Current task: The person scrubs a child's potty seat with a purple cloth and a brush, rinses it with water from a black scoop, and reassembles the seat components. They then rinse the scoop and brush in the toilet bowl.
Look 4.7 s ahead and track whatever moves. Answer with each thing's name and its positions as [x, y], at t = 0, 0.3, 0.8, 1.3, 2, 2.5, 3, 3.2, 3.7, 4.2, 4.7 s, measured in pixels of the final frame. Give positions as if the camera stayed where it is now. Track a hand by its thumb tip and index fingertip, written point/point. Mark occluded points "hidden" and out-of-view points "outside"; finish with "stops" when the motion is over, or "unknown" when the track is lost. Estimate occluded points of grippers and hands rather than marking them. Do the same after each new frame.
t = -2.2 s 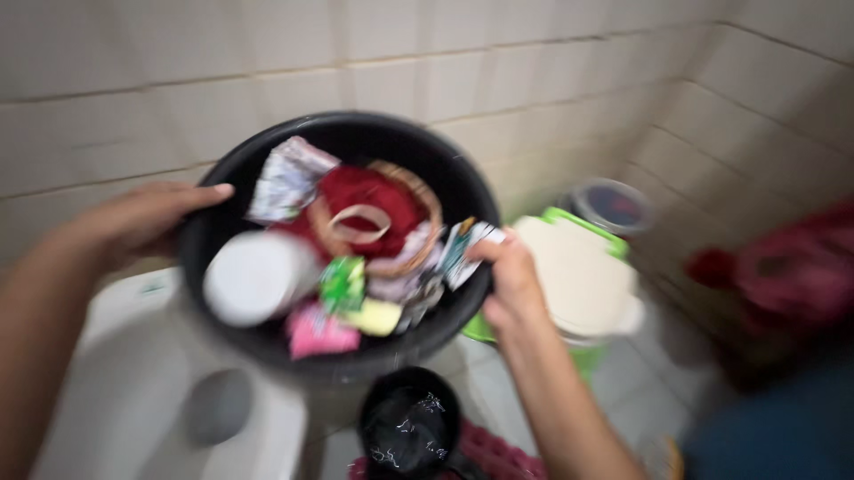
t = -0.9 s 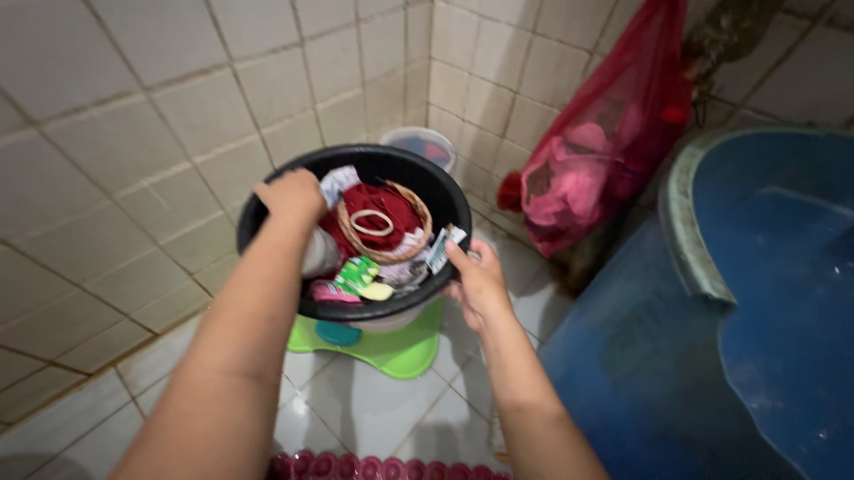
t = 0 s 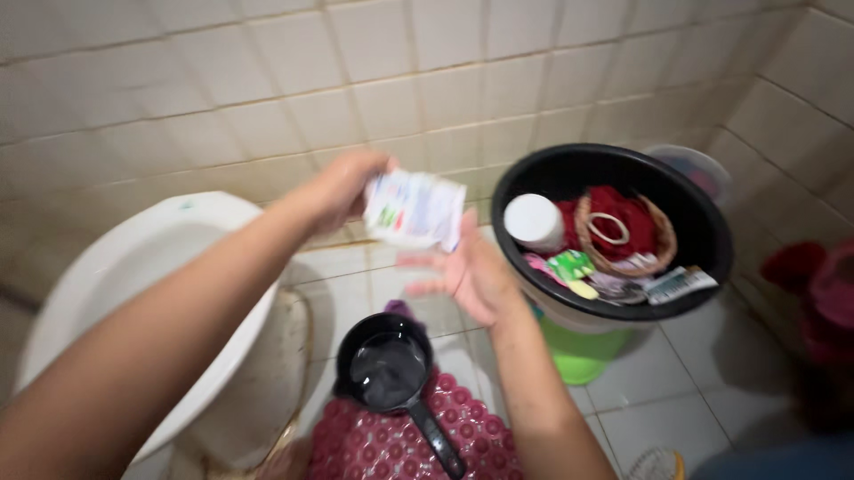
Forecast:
white detergent sachet: [416, 209] [386, 295] [334, 361] [329, 365] [332, 360] [334, 350] [310, 317] [242, 288] [268, 318] stops
black water scoop: [386, 363] [386, 363] [387, 372] [345, 396] [345, 396] [345, 396] [345, 396] [345, 396] [375, 383] [379, 377] [382, 376]
left hand: [386, 166]/[398, 178] [332, 273]/[344, 282] [346, 359]/[346, 345] [372, 337]/[379, 334] [370, 347]/[376, 346] [369, 338]/[378, 340] [361, 316]/[367, 311] [354, 332]/[346, 311] [352, 359]/[356, 344] [361, 356]/[363, 346] [366, 356]/[371, 350]
right hand: [465, 219]/[430, 214] [423, 294]/[415, 290] [421, 345]/[422, 344] [388, 353]/[394, 348] [380, 350]/[384, 351] [378, 349]/[386, 346] [416, 291]/[410, 294] [494, 199]/[482, 200] [382, 393]/[380, 370] [400, 404]/[397, 392] [408, 376]/[409, 361]

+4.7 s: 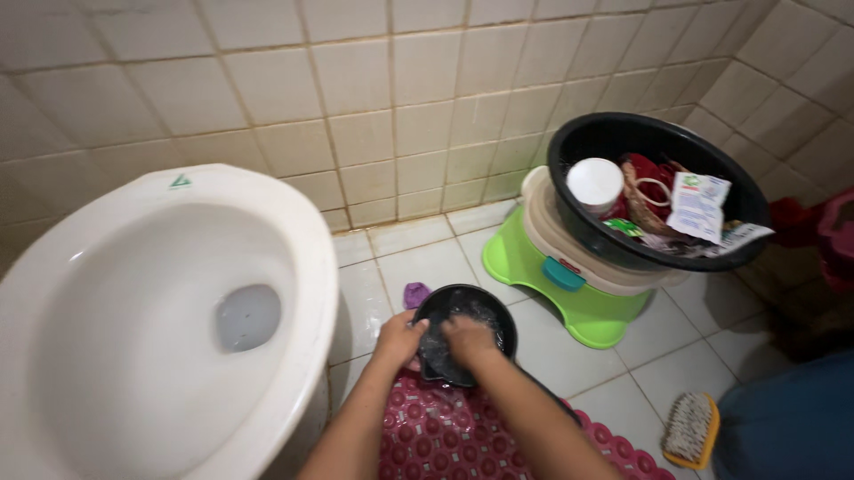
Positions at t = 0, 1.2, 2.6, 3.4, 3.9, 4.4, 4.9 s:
black water scoop: [463, 335] [392, 148] outside [82, 29] outside outside [508, 234]
left hand: [424, 320]/[425, 315] [332, 215]/[348, 226] outside/[189, 445] [246, 196]/[251, 211] [177, 258]/[176, 271] outside/[28, 131] [449, 236]/[457, 228]
right hand: [451, 343]/[448, 329] [480, 237]/[497, 153] [142, 362]/[145, 189] [307, 165]/[348, 92] [245, 193]/[264, 70] [18, 146]/[91, 90] [603, 276]/[594, 270]

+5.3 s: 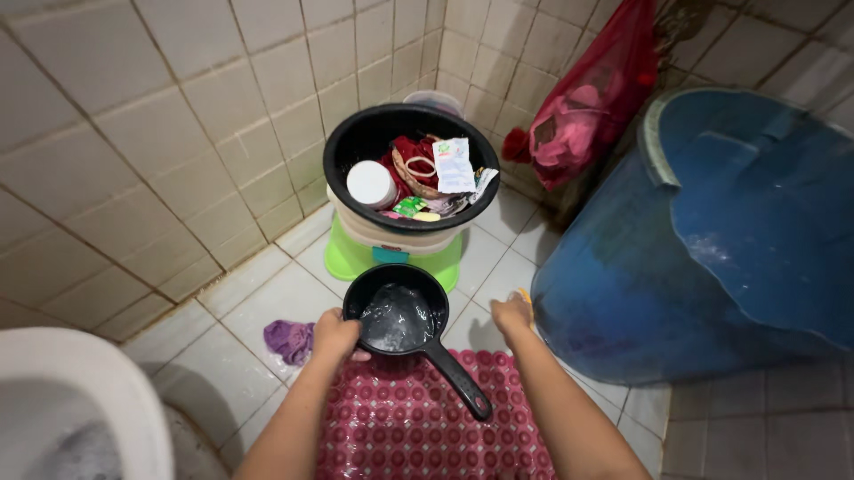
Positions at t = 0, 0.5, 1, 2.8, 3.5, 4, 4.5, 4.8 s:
black water scoop: [395, 311] [416, 306] [522, 295] [574, 259] hidden hidden hidden hidden
yellow scrub brush: [524, 305] [495, 325] [580, 281] [580, 281] [580, 281] [580, 281] [580, 281] outside
left hand: [355, 325]/[358, 316] [366, 327]/[365, 321] [444, 304]/[442, 299] [466, 262]/[464, 255] outside unknown
right hand: [493, 301]/[509, 292] [489, 322]/[507, 315] [518, 274]/[530, 240] outside [174, 323]/[165, 190] outside outside outside

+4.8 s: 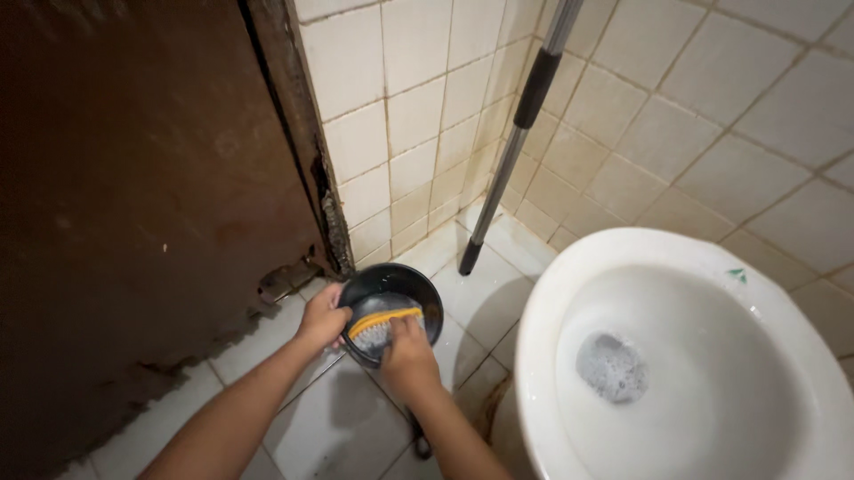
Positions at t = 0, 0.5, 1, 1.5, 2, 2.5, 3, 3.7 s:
black water scoop: [390, 315] [338, 356] [302, 316] [311, 323] [309, 334] [312, 338] [319, 299] [319, 299]
yellow scrub brush: [384, 327] [353, 369] [431, 273] [496, 316] [490, 332] [465, 308] [451, 345] [452, 338]
metal mop pole with black grips: [536, 89] [536, 89] [536, 89] [536, 89] [536, 89] [536, 89] [536, 89] [522, 98]
left hand: [346, 314]/[349, 306] [345, 348]/[355, 343] [353, 321]/[356, 320] [322, 323]/[331, 318] [317, 325]/[317, 320] [324, 329]/[330, 327] [440, 289]/[448, 274] [440, 250]/[430, 221]
right hand: [388, 338]/[392, 312] [366, 396]/[380, 370] [428, 290]/[452, 260] [486, 323]/[493, 330] [489, 342]/[488, 347] [457, 323]/[461, 327] [457, 343]/[477, 333] [535, 1]/[544, 23]

